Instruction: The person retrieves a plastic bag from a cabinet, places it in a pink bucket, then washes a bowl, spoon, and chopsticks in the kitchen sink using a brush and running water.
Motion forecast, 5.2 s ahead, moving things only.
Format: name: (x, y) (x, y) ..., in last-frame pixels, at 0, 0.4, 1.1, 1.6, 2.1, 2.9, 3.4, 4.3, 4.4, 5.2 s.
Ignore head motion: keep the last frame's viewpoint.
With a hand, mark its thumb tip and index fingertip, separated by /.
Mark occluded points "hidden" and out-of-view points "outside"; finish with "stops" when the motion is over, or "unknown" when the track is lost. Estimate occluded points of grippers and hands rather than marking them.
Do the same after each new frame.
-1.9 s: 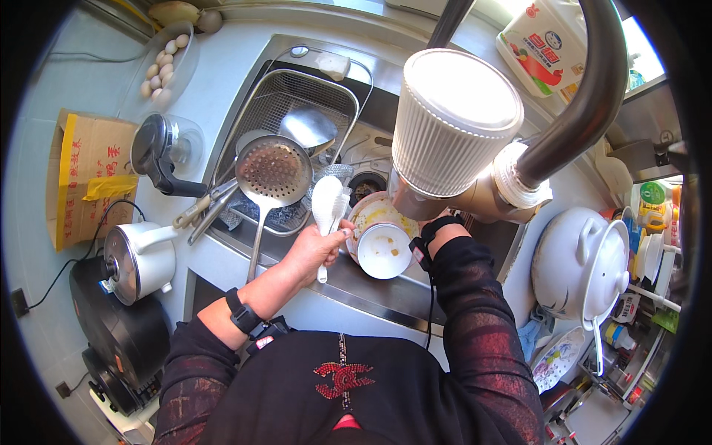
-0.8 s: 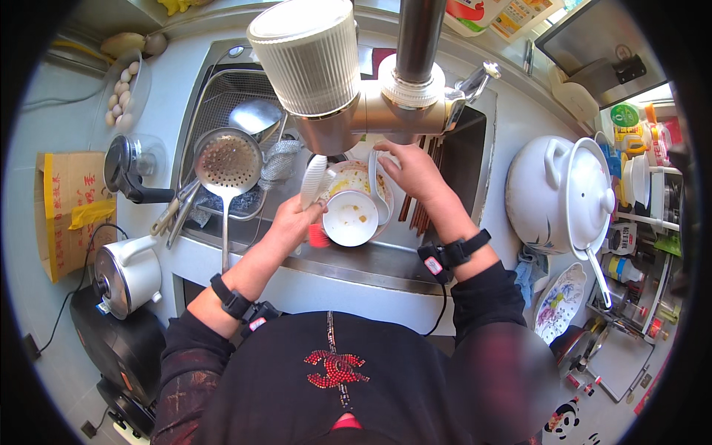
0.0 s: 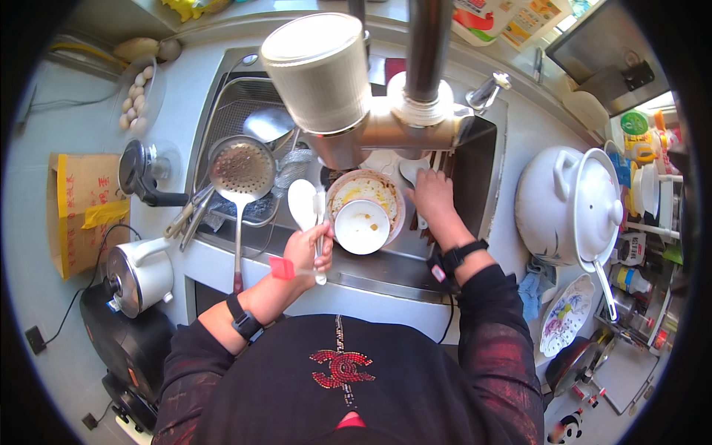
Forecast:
white rice paddle: (304, 207) (293, 201) (288, 217) (320, 201) (288, 210) (254, 197) (296, 203) (211, 213) (212, 209) (280, 207)
red silicone brush: (283, 268) (311, 208) (314, 214) (334, 201) (309, 205) (269, 183) (315, 195) (219, 209) (222, 207) (303, 209)
green silicone brush: hidden hidden hidden hidden (324, 208) (280, 176) (328, 191) (230, 202) (232, 200) (318, 215)
long-handled sponge brush: hidden hidden hidden hidden hidden (329, 220) (339, 262) (262, 237) (264, 236) (319, 187)
left hand: (325, 222)/(328, 234) (314, 210)/(327, 215) (317, 238)/(316, 241) (323, 219)/(321, 210) (309, 228)/(309, 232) (300, 204)/(296, 205) (339, 226)/(335, 218) (258, 226)/(255, 219) (260, 224)/(257, 217) (307, 230)/(312, 207)
right hand: (407, 188)/(417, 177) (308, 219)/(313, 208) (383, 176)/(391, 172) (332, 216)/(331, 205) (376, 159)/(377, 151) (353, 265)/(356, 263) (346, 308)/(351, 308) (347, 143)/(348, 141) (349, 142)/(349, 140) (357, 236)/(350, 236)

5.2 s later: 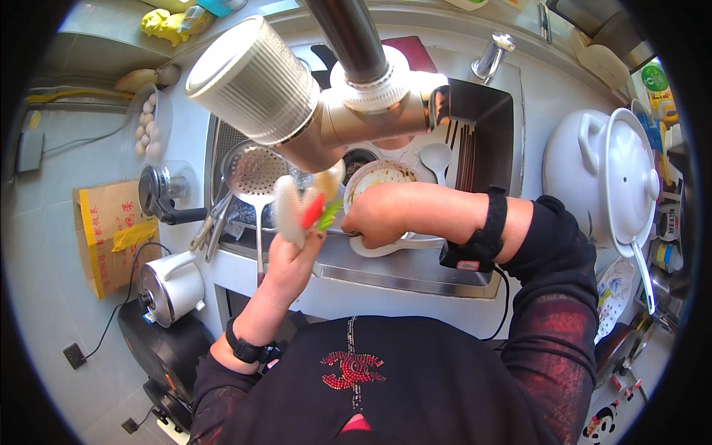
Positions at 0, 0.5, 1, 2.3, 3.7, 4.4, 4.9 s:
white rice paddle: (288, 211) (280, 216) (257, 211) (289, 224) (212, 205) (53, 133) hidden
red silicone brush: (313, 211) (300, 212) (269, 198) (312, 225) (223, 191) (120, 3) hidden
green silicone brush: (328, 216) (318, 210) (279, 192) (330, 222) hidden hidden hidden
long-handled sponge brush: (326, 187) (309, 194) (296, 242) (330, 194) (248, 325) (71, 235) hidden
beige plastic soup spoon: (376, 247) (361, 219) (298, 185) (344, 244) (250, 184) (67, 94) hidden
flat pale spatula: hidden hidden hidden hidden (320, 207) (77, 73) hidden
left hand: (319, 232)/(322, 208) (316, 237)/(317, 229) (307, 224)/(301, 209) (334, 266)/(335, 248) (282, 225)/(288, 201) (106, 93)/(113, 78) unknown
right hand: (373, 233)/(367, 232) (361, 229)/(364, 219) (298, 180)/(297, 174) (391, 158)/(389, 155) (349, 265)/(356, 255) (310, 283)/(318, 265) (476, 337)/(479, 333)

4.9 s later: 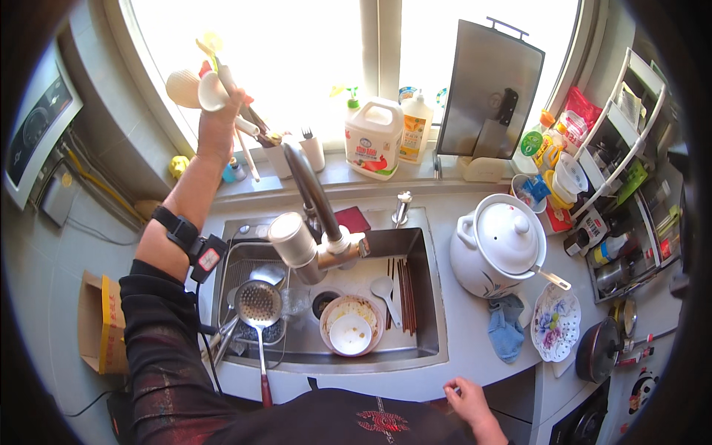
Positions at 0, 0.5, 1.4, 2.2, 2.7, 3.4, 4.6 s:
white rice paddle: (185, 89) (267, 79) (280, 101) (291, 109) hidden hidden (306, 120)
red silicone brush: (207, 70) (289, 75) (299, 94) (300, 98) (311, 104) hidden (313, 116)
green silicone brush: hidden (299, 73) (309, 91) (305, 95) (315, 104) (329, 116) (329, 116)
long-handled sponge brush: (231, 111) (307, 87) stops
beige plastic soup spoon: (212, 92) (288, 97) (297, 112) (301, 113) hidden hidden hidden
flat pale spatula: (227, 80) (306, 76) (312, 104) hidden hidden hidden hidden
left hand: (241, 89)/(235, 85) (316, 97)/(312, 97) (315, 114)/(314, 108) (313, 117)/(305, 108) (317, 122)/(303, 112) (321, 130)/(299, 98) (298, 112)/(295, 115)
right hand: (445, 390)/(448, 388) (441, 378)/(441, 377) (439, 377)/(439, 376) (438, 374)/(439, 372) stops

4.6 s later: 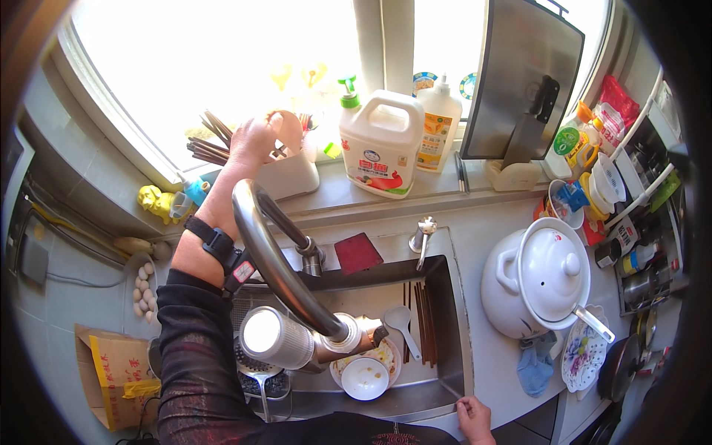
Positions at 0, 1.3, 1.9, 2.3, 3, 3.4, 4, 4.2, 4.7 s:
white rice paddle: (287, 129) hidden (286, 145) (286, 145) (286, 145) (286, 145) (286, 145) (286, 145) hidden
green silicone brush: (332, 149) (388, 168) (450, 116) (391, 127) (299, 120) (307, 133) (307, 133) (307, 133) hidden
white utensil holder: (288, 176) (288, 176) (288, 176) (288, 176) (288, 176) (288, 176) (290, 175) (299, 177) (311, 186)
left hand: (276, 118)/(274, 120) (238, 138)/(255, 131) (246, 147)/(250, 129) (313, 166)/(320, 140) (288, 145)/(274, 111) (243, 182)/(220, 169) (254, 164)/(256, 160) (265, 159)/(263, 153) (234, 211)/(232, 198)
right hand: (460, 406)/(459, 405) (484, 352)/(492, 306) (428, 118)/(396, 114) (372, 127)/(368, 131) (294, 135)/(302, 123) (381, 146)/(378, 122) (503, 295)/(499, 283) (498, 305)/(493, 291) (434, 357)/(433, 347)

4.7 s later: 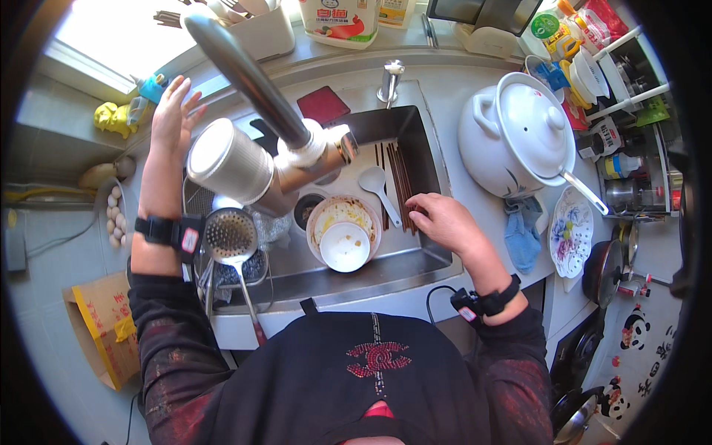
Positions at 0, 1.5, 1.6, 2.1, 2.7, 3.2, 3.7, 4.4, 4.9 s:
white plastic ladle: (376, 187) (374, 186) (379, 179) (360, 175) (402, 129) (384, 143) (365, 171) (349, 175) (346, 188)
left hand: (188, 83)/(186, 77) (287, 297)/(290, 285) (287, 287)/(290, 276) (346, 229)/(349, 217) (436, 311)/(434, 289) (442, 306)/(435, 300) (410, 301)/(400, 283) (419, 305)/(416, 283) (277, 157)/(260, 145)
right hand: (416, 212)/(413, 202) (387, 204)/(384, 204) (383, 196)/(381, 194) (378, 177)/(380, 166) (386, 148)/(400, 118) (387, 182)/(378, 155) (369, 187)/(372, 160) (369, 187)/(360, 173) (379, 189)/(386, 204)

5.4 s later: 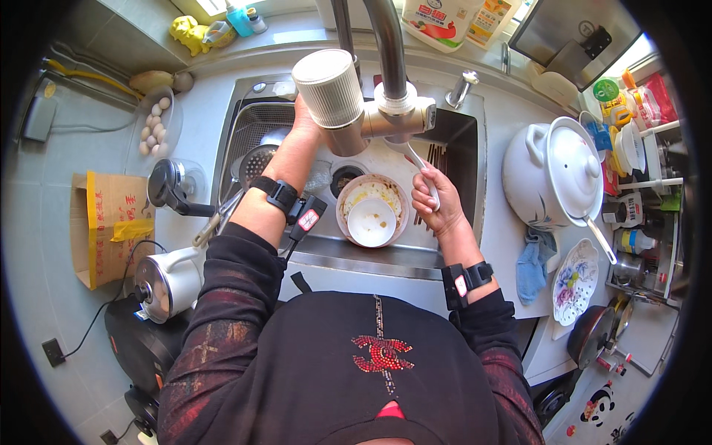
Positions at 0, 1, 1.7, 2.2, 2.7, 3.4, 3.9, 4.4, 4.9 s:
white plastic ladle: (409, 155) (381, 187) (402, 193) (407, 192) (395, 200) (366, 174) (389, 172) (388, 198) (334, 172)
left hand: (332, 76)/(336, 69) (336, 77)/(344, 79) (335, 94)/(337, 93) (357, 146)/(352, 133) (393, 168)/(405, 177) (352, 167)/(352, 161) (376, 168)/(376, 160) (377, 187)/(368, 189) (318, 165)/(326, 154)
right hand: (424, 170)/(409, 156) (409, 209)/(391, 200) (423, 217)/(408, 210) (425, 223)/(410, 209) (414, 235)/(402, 214) (401, 230)/(405, 198) (412, 211)/(416, 194) (409, 233)/(409, 237) (415, 227)/(413, 213)

